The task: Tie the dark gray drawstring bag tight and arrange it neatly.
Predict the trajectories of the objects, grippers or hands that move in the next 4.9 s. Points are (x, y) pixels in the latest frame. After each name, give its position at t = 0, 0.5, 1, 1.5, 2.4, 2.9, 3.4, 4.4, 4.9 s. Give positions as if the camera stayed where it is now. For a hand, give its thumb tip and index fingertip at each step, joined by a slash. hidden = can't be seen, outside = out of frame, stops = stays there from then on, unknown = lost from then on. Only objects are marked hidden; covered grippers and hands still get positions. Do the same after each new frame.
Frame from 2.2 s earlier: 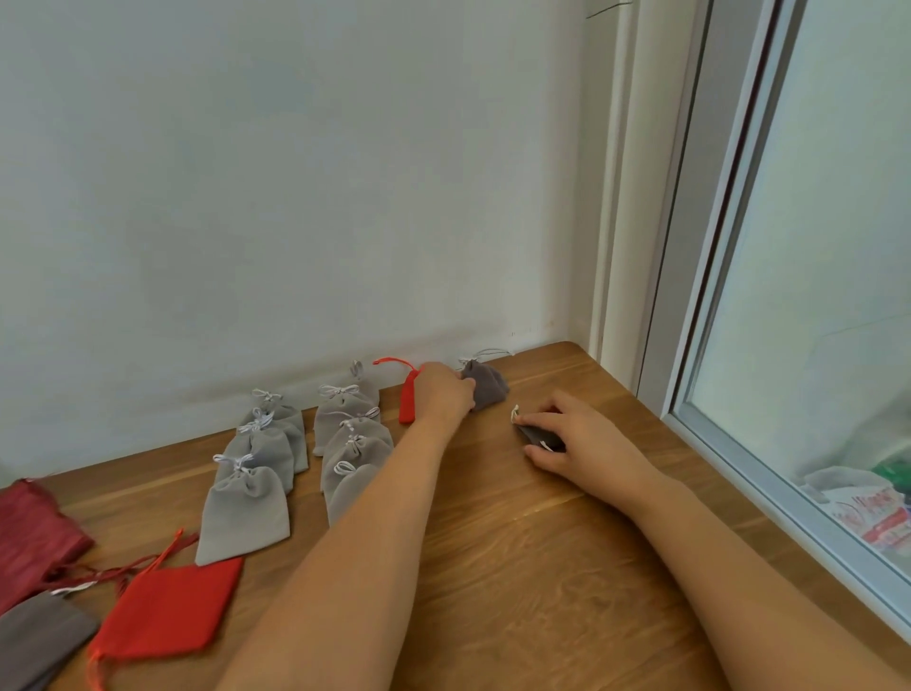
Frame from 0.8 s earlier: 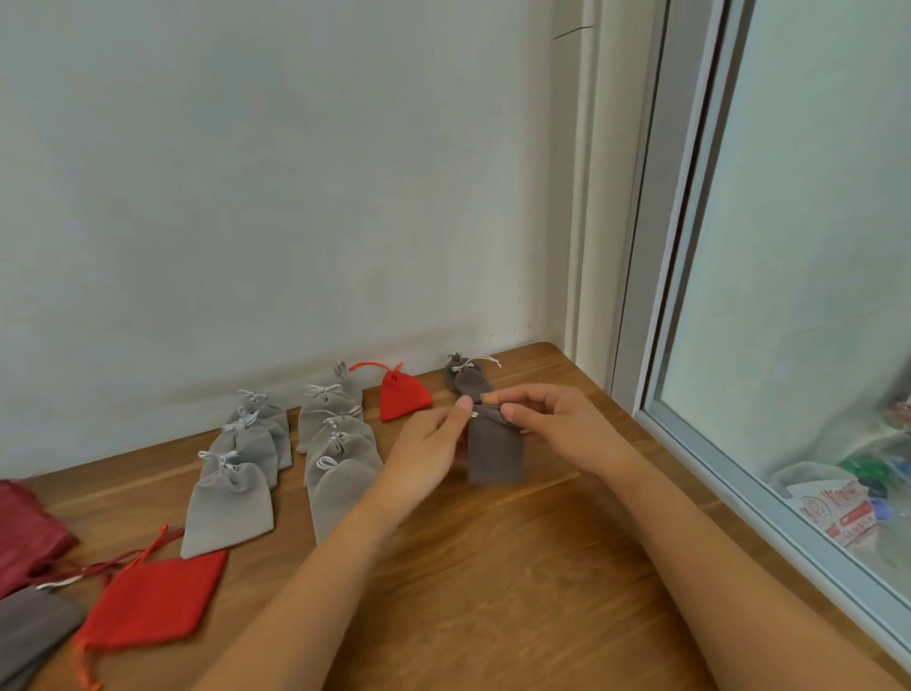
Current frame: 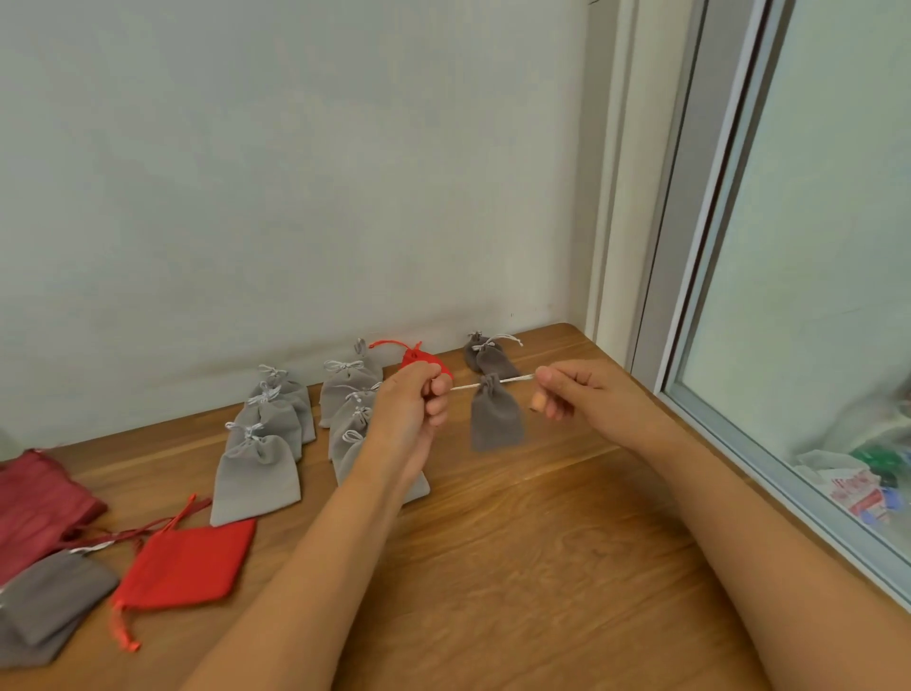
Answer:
dark gray drawstring bag: (495, 417) (491, 372) (492, 397) (496, 443) (522, 469) (531, 427) (475, 454) (486, 427) (485, 424)
left hand: (441, 369)/(429, 383) (442, 353)/(456, 368) (444, 355)/(457, 354) (467, 361)/(485, 366) (508, 399)/(496, 437) (491, 382)/(512, 403) (492, 378)/(498, 397) (479, 380)/(493, 394) (485, 396)/(488, 385)
right hand: (536, 374)/(529, 408) (525, 371)/(509, 364) (527, 367)/(511, 373) (518, 371)/(496, 377) (494, 384)/(499, 389) (497, 394)/(494, 383) (495, 383)/(498, 377) (488, 402)/(497, 395) (482, 408)/(485, 396)

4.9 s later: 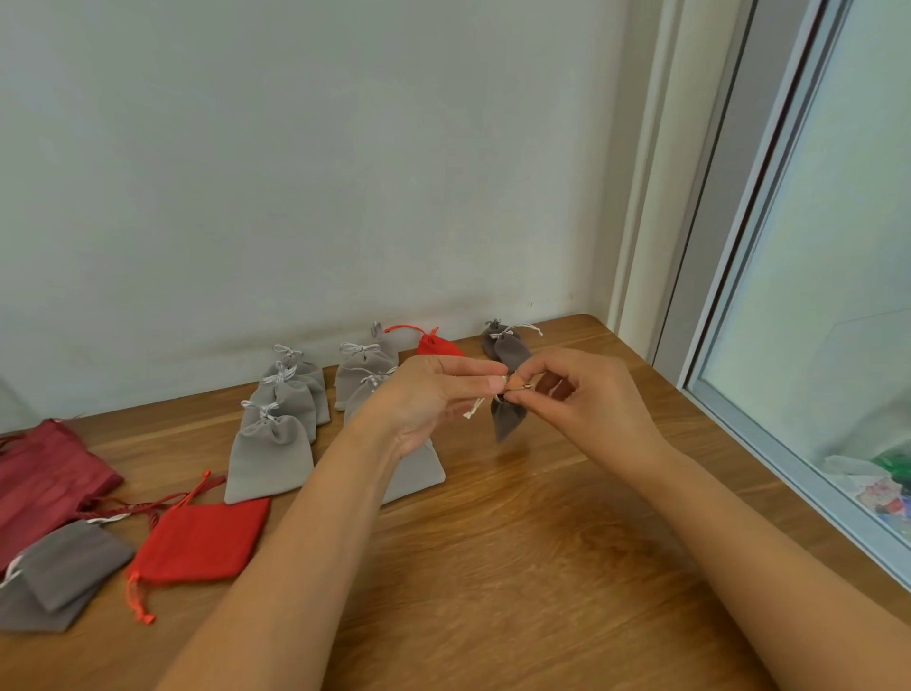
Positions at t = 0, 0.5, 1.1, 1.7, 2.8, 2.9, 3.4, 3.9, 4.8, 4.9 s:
dark gray drawstring bag: (507, 413) (532, 385) (528, 385) (527, 393) (527, 370) (544, 385) (562, 379) (514, 391) (529, 410) (526, 408)
left hand: (508, 385)/(511, 373) (512, 386)/(509, 372) (503, 383)/(506, 377) (511, 364)/(509, 367) (514, 372)/(500, 374) (523, 383)/(510, 389) (552, 395)/(545, 409) (501, 371)/(498, 352) (509, 372)/(511, 391) (506, 366)/(511, 386)
right hand: (504, 396)/(507, 384) (505, 397)/(513, 381) (513, 398)/(533, 376) (530, 362)/(519, 362) (560, 361)/(542, 358) (571, 357)/(553, 361) (585, 346)/(569, 348) (529, 382)/(521, 379) (517, 374)/(505, 357) (510, 382)/(501, 361)

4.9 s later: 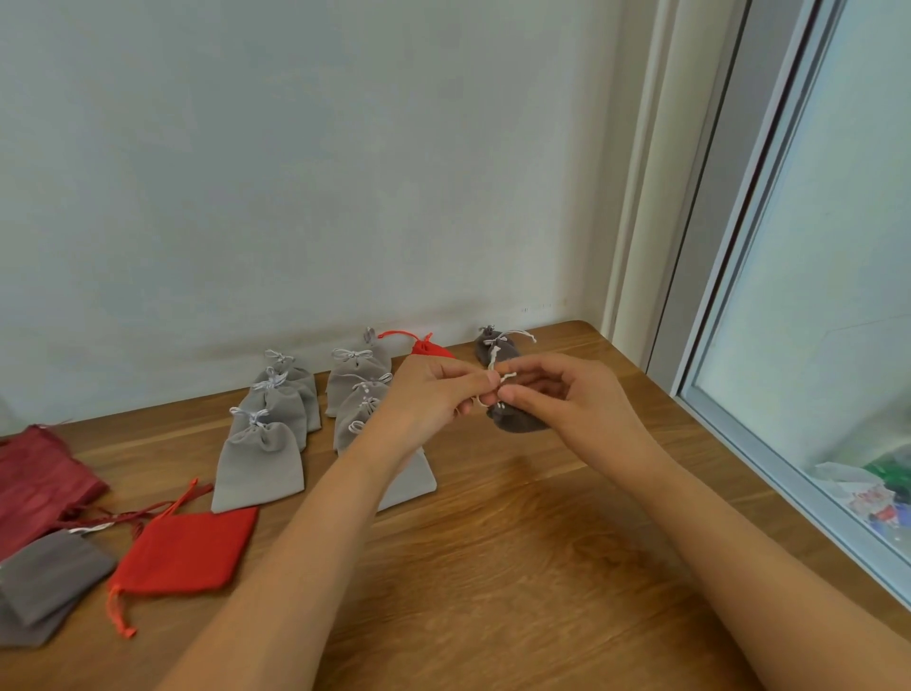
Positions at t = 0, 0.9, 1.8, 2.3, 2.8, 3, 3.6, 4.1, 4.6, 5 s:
dark gray drawstring bag: (518, 416) (526, 422) (511, 442) (522, 432) (518, 430) (512, 412) (525, 440) (532, 439) (543, 439) (529, 459)
left hand: (497, 374)/(503, 393) (492, 395)/(495, 391) (507, 393)/(493, 390) (490, 396)/(490, 392) (485, 398)/(492, 389) (487, 393)/(480, 382) (494, 396)/(501, 367) (490, 409)/(494, 401) (506, 398)/(520, 398) (532, 409)/(527, 408)
right hand: (502, 390)/(493, 369) (511, 376)/(505, 381) (507, 379)/(500, 379) (504, 381)/(498, 384) (502, 390)/(492, 389) (507, 374)/(489, 373) (495, 422)/(504, 403) (493, 409)/(488, 400) (517, 396)/(510, 391) (535, 416)/(524, 407)

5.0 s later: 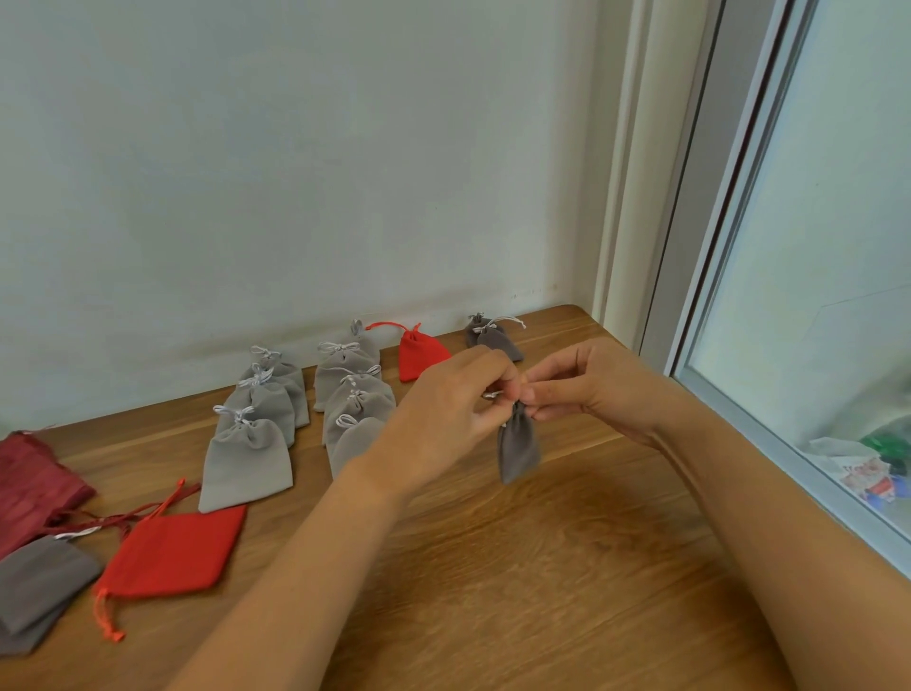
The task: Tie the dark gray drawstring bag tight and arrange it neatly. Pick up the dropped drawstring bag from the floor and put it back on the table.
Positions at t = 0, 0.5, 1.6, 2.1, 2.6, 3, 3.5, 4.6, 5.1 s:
dark gray drawstring bag: (517, 446) (520, 438) (525, 395) (520, 364) (515, 370) stops
left hand: (518, 396)/(514, 395) (508, 382)/(506, 375) (527, 380)/(524, 383) (511, 353)/(506, 346) (502, 362)/(475, 349) (603, 420)/(583, 399) outside outside outside
right hand: (521, 403)/(511, 393) (509, 392)/(510, 394) (537, 355)/(547, 357) (563, 377)/(569, 354) (562, 382)/(568, 367) (624, 401)/(632, 383) outside outside outside

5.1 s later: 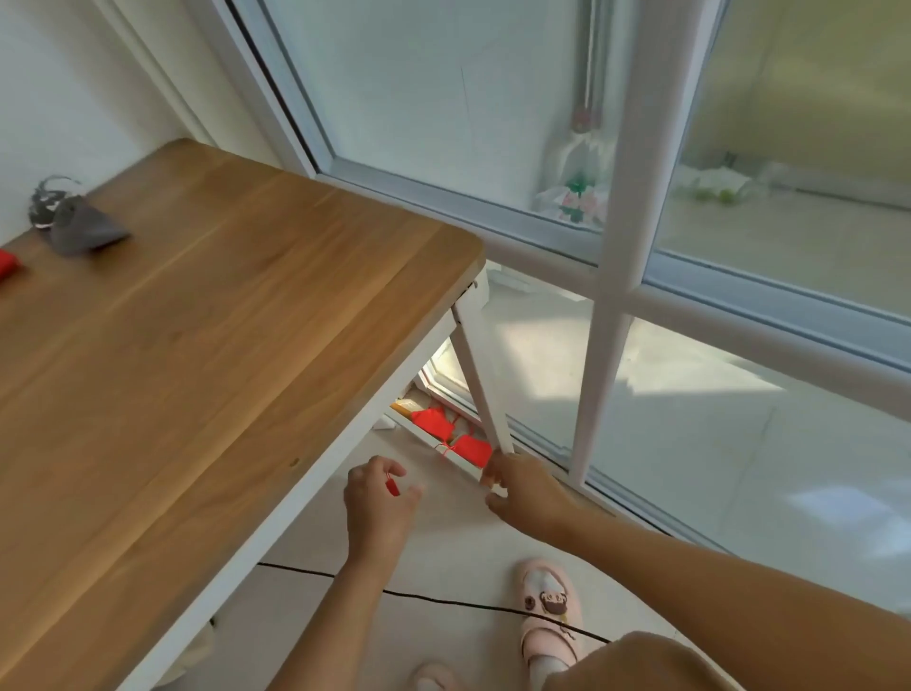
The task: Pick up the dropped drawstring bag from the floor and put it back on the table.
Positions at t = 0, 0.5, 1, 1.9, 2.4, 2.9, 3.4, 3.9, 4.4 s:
small red drawstring bag: (391, 486) (391, 486) (391, 486) (391, 486) (391, 486) (387, 495) (377, 465) (372, 449) (376, 445)
red drawstring bag: (474, 450) (474, 450) (474, 450) (474, 450) (471, 445) (468, 442) (443, 417) (397, 446) (398, 451)
left hand: (419, 482)/(406, 474) (409, 484)/(411, 464) (456, 469)/(446, 479) (399, 500)/(391, 509) (395, 500)/(387, 504) (400, 507)/(382, 489) (377, 463)/(378, 472) (394, 439)/(393, 434) (395, 444)/(393, 442)
right hand: (487, 491)/(485, 479) (451, 504)/(459, 492) (504, 515)/(513, 516) (439, 480)/(440, 477) (450, 460)/(451, 455) (464, 439)/(479, 430) (445, 422)/(453, 403) (416, 429)/(419, 424) (467, 444)/(459, 441)

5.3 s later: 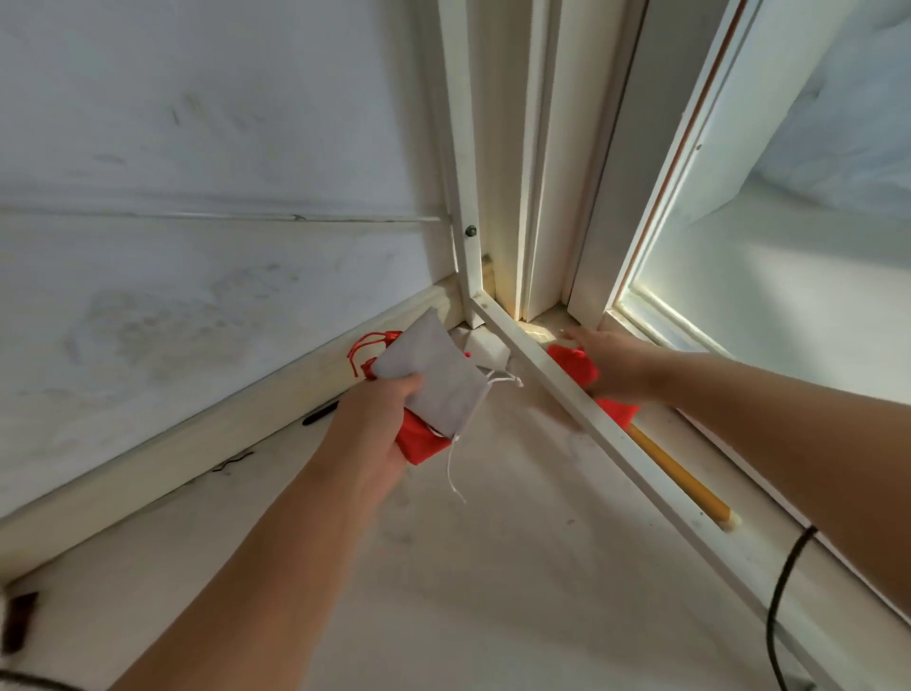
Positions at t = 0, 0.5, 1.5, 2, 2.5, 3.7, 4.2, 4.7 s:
small red drawstring bag: (373, 368) (359, 384) (361, 412) (362, 434) hidden hidden hidden hidden
red drawstring bag: (420, 437) (411, 444) (449, 470) (387, 391) hidden hidden hidden hidden
light gray drawstring bag: (434, 372) (416, 387) (440, 437) (405, 391) hidden hidden hidden hidden
red drawstring bag: (584, 378) (575, 300) (467, 412) (438, 433) hidden hidden hidden hidden
left hand: (428, 379)/(427, 377) (409, 401)/(410, 381) (428, 392)/(456, 385) (418, 393)/(421, 395) unknown
right hand: (577, 389)/(562, 331) (564, 301)/(563, 267) (417, 413)/(430, 390) (451, 390)/(456, 373) unknown

